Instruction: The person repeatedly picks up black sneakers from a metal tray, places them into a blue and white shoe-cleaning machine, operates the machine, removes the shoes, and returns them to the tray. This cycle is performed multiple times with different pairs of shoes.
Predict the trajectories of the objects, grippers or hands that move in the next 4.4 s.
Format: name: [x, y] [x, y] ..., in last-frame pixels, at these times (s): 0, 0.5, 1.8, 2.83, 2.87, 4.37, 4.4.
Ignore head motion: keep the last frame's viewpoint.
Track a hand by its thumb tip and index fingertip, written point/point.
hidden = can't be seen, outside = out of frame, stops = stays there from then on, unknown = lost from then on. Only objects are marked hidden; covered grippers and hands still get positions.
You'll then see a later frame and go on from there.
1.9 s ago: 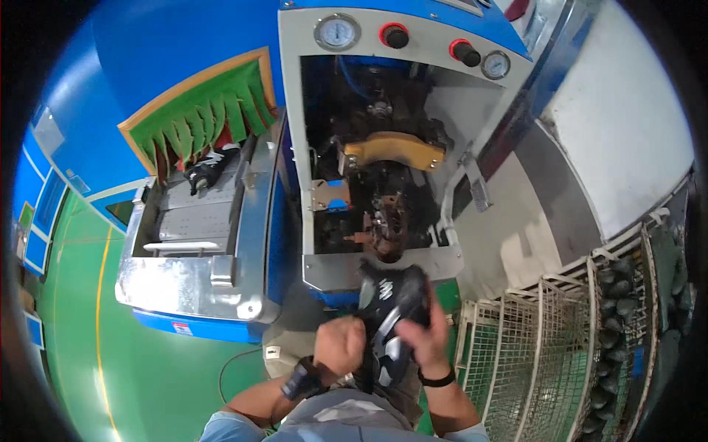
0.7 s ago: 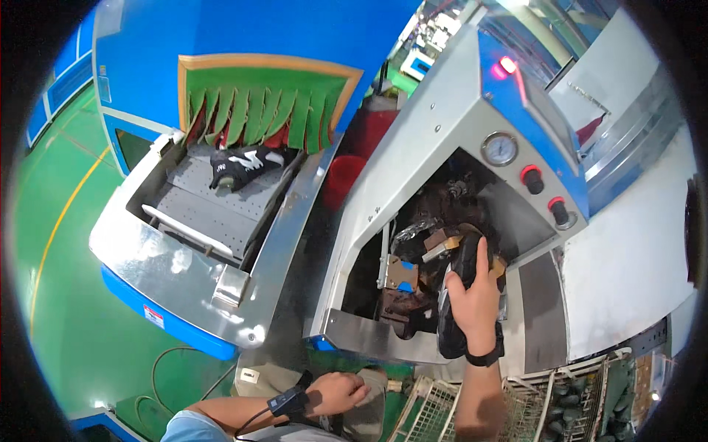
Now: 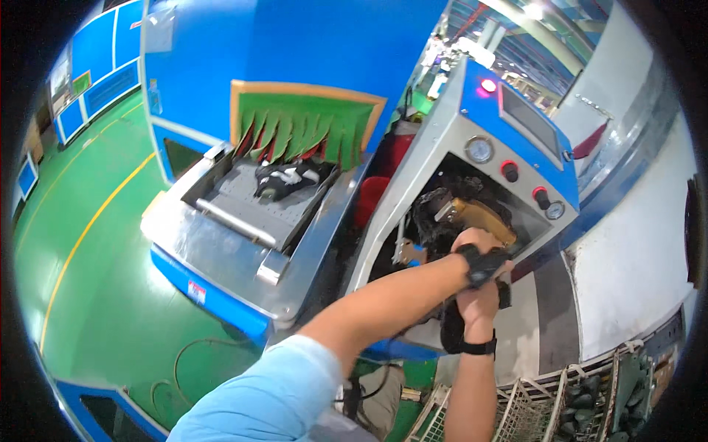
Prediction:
black sneaker with white logo: [456, 315] [444, 332] [353, 389] [190, 216] [184, 216] stops
black sneaker with white logo: [285, 179] [285, 179] [285, 179] [285, 179] [285, 179] [387, 373] [390, 381]
left hand: [504, 258]/[489, 249] [490, 254]/[481, 249] [361, 376]/[356, 368] [174, 231]/[171, 226] [175, 228]/[171, 220] [364, 389]/[366, 358] [361, 394]/[362, 369]
right hand: [455, 268]/[469, 255] [451, 283]/[472, 274] [497, 350]/[520, 328] [507, 401]/[516, 397] [493, 403]/[499, 399] [393, 370]/[386, 350] [397, 376]/[386, 359]

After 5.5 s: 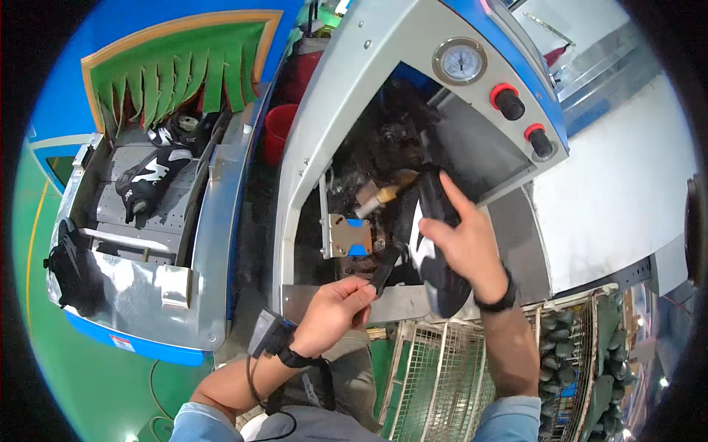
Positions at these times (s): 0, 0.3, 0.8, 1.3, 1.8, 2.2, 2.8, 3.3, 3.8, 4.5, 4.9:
black sneaker with white logo: [71, 265] [71, 265] [71, 265] [71, 265] [71, 265] [71, 265] [71, 265] [71, 265] [71, 265] [71, 265] [65, 317]
black sneaker with white logo: [437, 243] [414, 276] [405, 360] [455, 281] [429, 240] [434, 243] [389, 400] [339, 394] [333, 387] [118, 227] [89, 278]
green shoe last: hidden hidden [388, 332] [418, 254] [421, 257] [422, 259] [425, 263] [455, 292] [553, 406] hidden hidden
left hand: [371, 288]/[376, 300] [369, 312]/[372, 323] [378, 364]/[374, 352] [405, 328]/[410, 314] [377, 303]/[380, 293] [378, 340]/[381, 339] [384, 352]/[387, 371] [342, 402]/[338, 383] [333, 401]/[332, 393] [93, 308]/[83, 294] [80, 341]/[75, 346]
right hand: [428, 225]/[442, 179] [406, 285]/[440, 235] [415, 359]/[404, 320] [458, 284]/[481, 224] [418, 220]/[431, 168] [425, 219]/[448, 171] [405, 412]/[407, 390] [454, 331]/[482, 293] [557, 404]/[559, 406] [511, 365]/[521, 356] [379, 340]/[379, 325]

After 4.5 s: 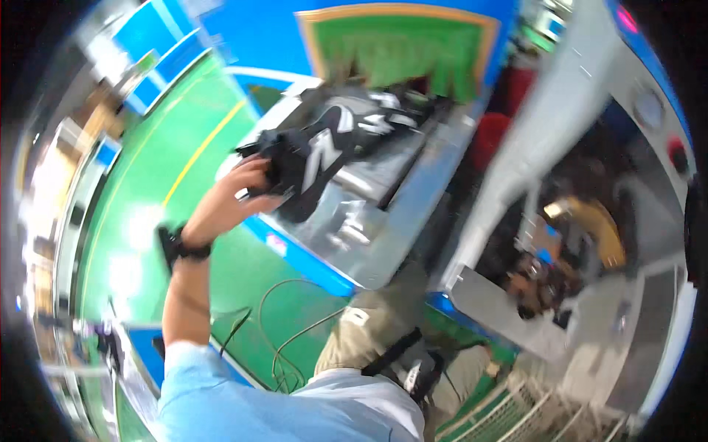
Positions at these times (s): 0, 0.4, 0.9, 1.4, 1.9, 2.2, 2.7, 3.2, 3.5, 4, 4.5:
black sneaker with white logo: [254, 155] [229, 203] [125, 433] hidden hidden hidden hidden hidden hidden hidden hidden
black sneaker with white logo: [315, 160] [250, 195] [129, 425] hidden hidden hidden hidden hidden hidden hidden hidden
black sneaker with white logo: [374, 127] [374, 127] [374, 127] [374, 127] [355, 111] [449, 307] [497, 361] [483, 370] [586, 335] [595, 276] [599, 271]
green shoe last: hidden hidden hidden hidden hidden [453, 287] [496, 329] [478, 333] [571, 292] hidden hidden
left hand: [268, 204]/[262, 191] [232, 226]/[221, 229] [121, 427]/[121, 436] [331, 155]/[323, 121] [353, 122]/[337, 113] [375, 278]/[393, 285] [475, 386]/[483, 341] [459, 359]/[445, 365] [465, 348]/[450, 348] [450, 361]/[443, 359] [469, 358]/[460, 353]
right hand: outside [502, 357]/[509, 344] [413, 339]/[409, 326] [447, 364]/[451, 351] [429, 360]/[435, 347] [403, 342]/[474, 288] [479, 384]/[526, 351] [494, 384]/[521, 339] [579, 350]/[623, 293] [589, 250]/[608, 209] [594, 256]/[634, 213]

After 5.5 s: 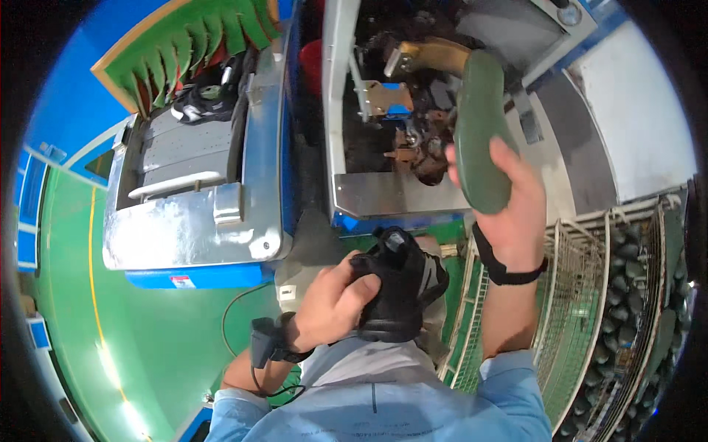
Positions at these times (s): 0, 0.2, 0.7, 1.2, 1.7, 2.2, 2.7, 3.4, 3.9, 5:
black sneaker with white logo: [396, 285] [392, 298] [427, 314] [249, 279] [126, 232] stops
black sneaker with strap: hidden hidden hidden hidden hidden hidden hidden [400, 248] [513, 175] [495, 115]
green shoe last: [482, 133] [515, 206] [615, 376] [620, 363] hidden hidden hidden hidden hidden hidden
green shoe last: hidden hidden hidden hidden hidden hidden hidden [357, 225] [474, 136] hidden
left hand: [375, 279]/[376, 272] [364, 285]/[371, 275] [433, 315]/[424, 304] [284, 261]/[282, 245] [127, 252]/[118, 250] [185, 92]/[178, 73] [191, 98]/[176, 82] [388, 292]/[369, 222] [446, 243]/[436, 249] [439, 213]/[441, 225]
right hand: [506, 148]/[480, 128] [514, 261]/[541, 219] [610, 374]/[618, 381] [623, 368]/[619, 369] [515, 285]/[514, 273] [433, 285]/[432, 278] [396, 289]/[395, 267] [409, 281]/[413, 200] [522, 177]/[537, 123] [479, 104]/[505, 51]

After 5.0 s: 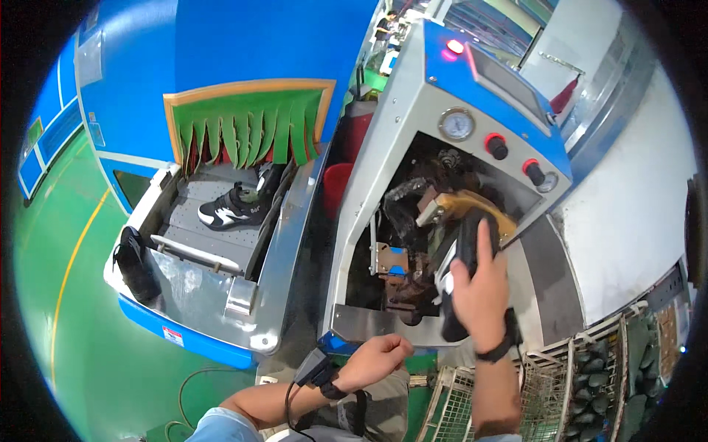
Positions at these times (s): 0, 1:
black sneaker with strap: [465, 276] [384, 414]
left hand: [408, 347]/[408, 356] [368, 408]/[367, 400]
right hand: [454, 267]/[483, 224] [494, 394]/[535, 370]

